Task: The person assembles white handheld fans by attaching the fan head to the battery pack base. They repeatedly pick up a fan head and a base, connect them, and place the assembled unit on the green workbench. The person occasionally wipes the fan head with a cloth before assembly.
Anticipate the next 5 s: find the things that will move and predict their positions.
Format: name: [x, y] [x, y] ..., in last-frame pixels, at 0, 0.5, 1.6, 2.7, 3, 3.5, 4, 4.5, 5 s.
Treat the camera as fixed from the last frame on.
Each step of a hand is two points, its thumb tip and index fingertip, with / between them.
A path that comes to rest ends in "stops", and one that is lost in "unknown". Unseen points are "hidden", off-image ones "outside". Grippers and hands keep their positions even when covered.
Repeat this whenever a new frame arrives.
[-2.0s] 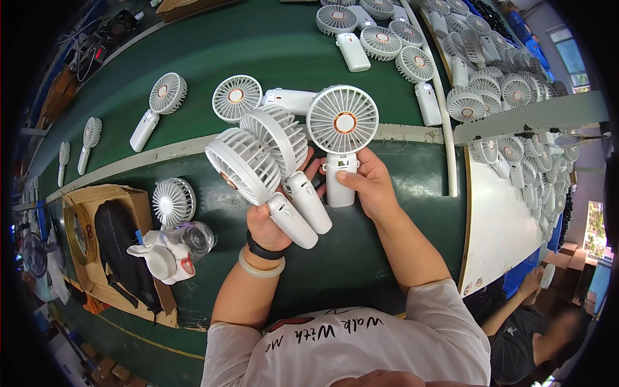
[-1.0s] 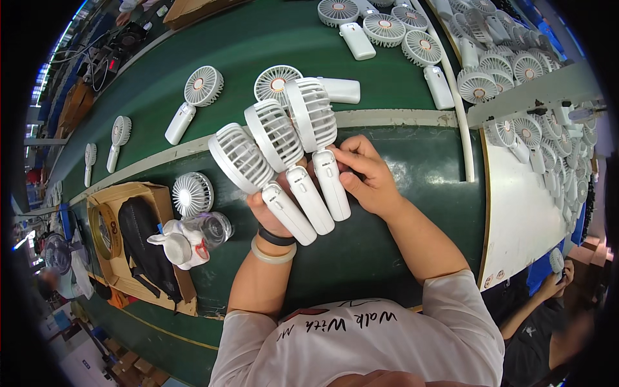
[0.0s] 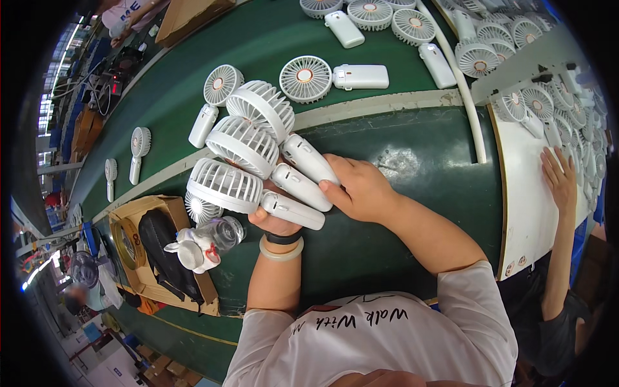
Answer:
pair of white handheld fans: [253, 179] [364, 138] [461, 192] [563, 174] stops
white handheld fan: [282, 134] [415, 152] [485, 196] [548, 173] stops
white handheld fan: [216, 102] [216, 102] [216, 102] [349, 109] [318, 132] [270, 145] [254, 151] [252, 154] [257, 155]
white handheld fan: [330, 78] [330, 78] [330, 78] [330, 78] [330, 78] [330, 78] [370, 65] [368, 88] [390, 82]
left hand: [257, 210]/[269, 155] [346, 236]/[313, 155] [391, 219]/[389, 218] [313, 149]/[337, 133] [319, 172]/[338, 148] [335, 171]/[321, 147] [324, 165]/[318, 142] [318, 160]/[316, 140] [321, 162]/[322, 142]
right hand: [322, 188]/[324, 159] [434, 212]/[351, 155] [503, 222]/[456, 195] [550, 184]/[568, 177] [466, 336]/[442, 348] [424, 371]/[424, 329] [399, 87]/[391, 56] [388, 107]/[374, 99] [330, 144]/[330, 138]

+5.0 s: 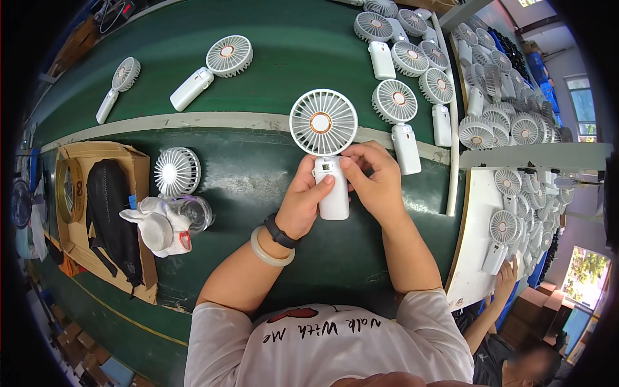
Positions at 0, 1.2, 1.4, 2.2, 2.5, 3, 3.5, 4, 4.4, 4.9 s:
white handheld fan: [327, 149] [323, 148] [317, 147] [296, 137] [311, 145] [323, 143] [300, 147] [318, 153] [313, 146] [303, 141]
white handheld fan: [399, 121] [399, 121] [399, 121] [383, 129] [384, 122] [367, 136] [372, 133] [341, 144] [336, 138] [325, 133]
left hand: [331, 172]/[334, 154] [328, 171]/[331, 150] [325, 169]/[326, 150] [322, 176]/[319, 162] [305, 192]/[320, 189] [342, 202]/[338, 177] [330, 195]/[323, 152] [326, 214]/[335, 152] [324, 201]/[326, 145] [323, 194]/[318, 147]
right hand: [344, 159]/[344, 153] [481, 213]/[492, 197] [418, 171]/[428, 147] [411, 158]/[373, 137] [407, 143]/[371, 136] [365, 160]/[358, 144] [363, 159]/[362, 140] [349, 183]/[344, 158] [332, 212]/[335, 179] [364, 146]/[362, 139]

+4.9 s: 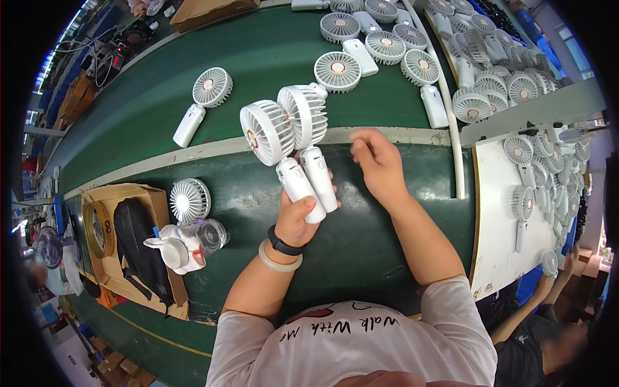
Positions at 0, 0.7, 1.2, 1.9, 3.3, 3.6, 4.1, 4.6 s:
white handheld fan: [280, 157] [263, 167] [270, 165] [279, 161] [324, 148] [326, 150] [514, 215] [535, 219]
white handheld fan: [309, 143] [288, 145] [295, 144] [302, 144] [356, 143] [355, 144] [509, 218] [525, 217]
white handheld fan: [327, 82] [320, 78] [363, 121] [367, 130] [386, 150] [387, 149] [502, 225] [515, 217]
white handheld fan: [203, 103] [203, 103] [203, 103] [203, 103] [203, 103] [203, 103] [203, 103] [355, 137]
left hand: [315, 201]/[309, 157] [318, 201]/[287, 159] [315, 198]/[295, 157] [314, 201]/[300, 160] [345, 207]/[332, 157] [347, 209]/[328, 156] [351, 162]/[339, 125] [314, 161]/[334, 155]
right hand: [353, 147]/[350, 140] [342, 104]/[337, 94] [395, 140]/[356, 138] [360, 157]/[355, 139] [421, 173]/[350, 150] [414, 170]/[348, 152] [486, 245]/[501, 218] [463, 198]/[476, 183]

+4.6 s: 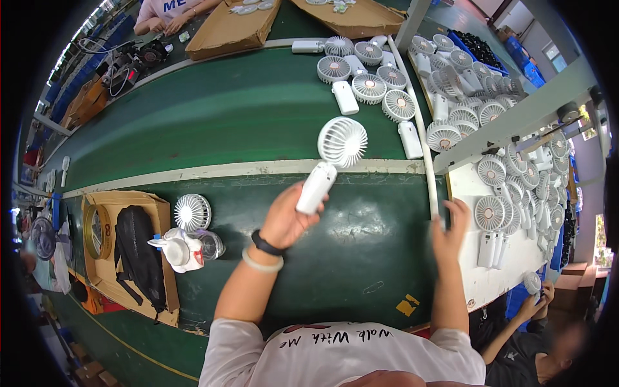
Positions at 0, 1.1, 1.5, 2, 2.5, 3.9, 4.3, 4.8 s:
white handheld fan: [332, 161] [274, 178] [267, 181] [270, 178] [274, 177] [279, 175] [271, 173] [259, 163]
white handheld fan: [339, 80] [363, 152] [344, 156] [342, 158] [340, 161] [342, 168] [311, 167] [300, 165]
left hand: [301, 186]/[319, 181] [317, 210]/[304, 184] [307, 204]/[305, 185] [306, 204]/[305, 187] [303, 205]/[304, 186] [316, 224]/[311, 187] [312, 225]/[312, 190] [317, 227]/[305, 183]
right hand: [437, 217]/[447, 202] [352, 193]/[351, 164] [357, 191]/[342, 163] [364, 186]/[339, 166] [372, 179]/[335, 170] [342, 190]/[338, 178] [327, 197]/[316, 182] [340, 116]/[356, 91]

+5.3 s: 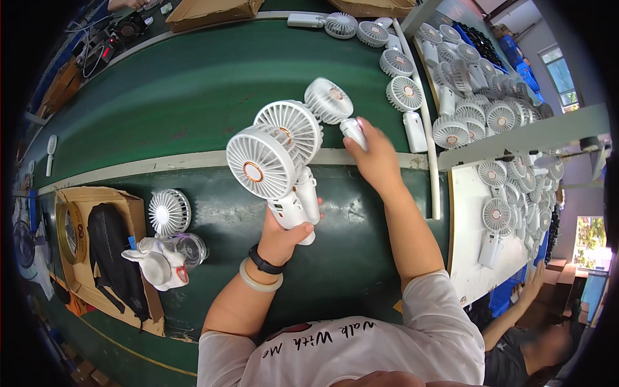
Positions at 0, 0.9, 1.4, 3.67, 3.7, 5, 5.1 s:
white handheld fan: [274, 186] [277, 185] [283, 187] [288, 208] [298, 211] [427, 279] [440, 268]
white handheld fan: [295, 157] [299, 161] [301, 163] [305, 182] [315, 185] [440, 274] [452, 271]
white handheld fan: [339, 113] [351, 153] [355, 156] [333, 161] [345, 165] [455, 293] [464, 292]
left hand: [313, 225]/[297, 178] [304, 230]/[293, 183] [307, 231]/[296, 185] [288, 235]/[301, 190] [296, 240]/[303, 196] [412, 324]/[425, 315] [409, 331]/[417, 326]
right hand: [345, 142]/[361, 114] [345, 178]/[339, 159] [345, 181]/[338, 161] [334, 229]/[339, 204] [341, 232]/[350, 199] [448, 254]/[407, 235] [459, 270]/[428, 235]

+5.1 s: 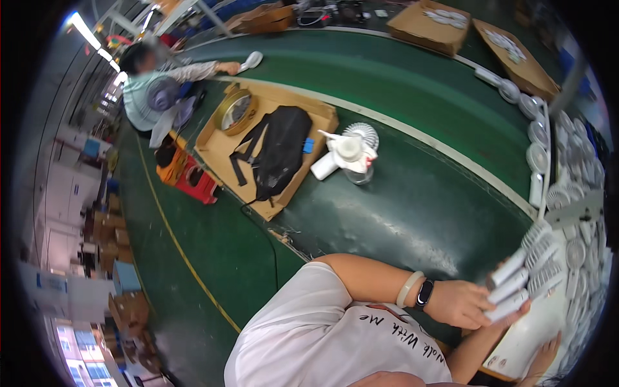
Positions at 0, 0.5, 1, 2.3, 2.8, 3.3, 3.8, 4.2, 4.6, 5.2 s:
white handheld fan: [525, 252] [570, 291] [575, 291] stops
white handheld fan: [529, 271] [561, 294] [567, 289] stops
white handheld fan: [532, 289] [548, 299] [559, 286] stops
white handheld fan: [352, 145] [352, 145] [352, 145] [362, 144] [360, 129] [361, 130] [363, 139] [333, 127] [377, 139] [436, 168]
clear bottle with white rabbit lid: [352, 156] [352, 156] [399, 175] [416, 178] [406, 193] [413, 201] [425, 180] [385, 172] [368, 163] [342, 149]
left hand: [471, 326]/[479, 324] [381, 215]/[378, 216] [403, 203]/[391, 170] [362, 173]/[363, 150] [355, 158]/[368, 146] [358, 164]/[371, 146] [368, 178]/[371, 156] [323, 164]/[351, 148] [360, 191]/[385, 165] [443, 189]/[444, 178]
right hand: [527, 300]/[517, 261] [544, 304]/[562, 294] [457, 235]/[478, 202] [406, 186]/[409, 169] [403, 205]/[407, 185] [411, 219]/[418, 190] [409, 182]/[411, 163] [380, 195]/[393, 163] [347, 159]/[350, 142] [478, 204]/[483, 188]

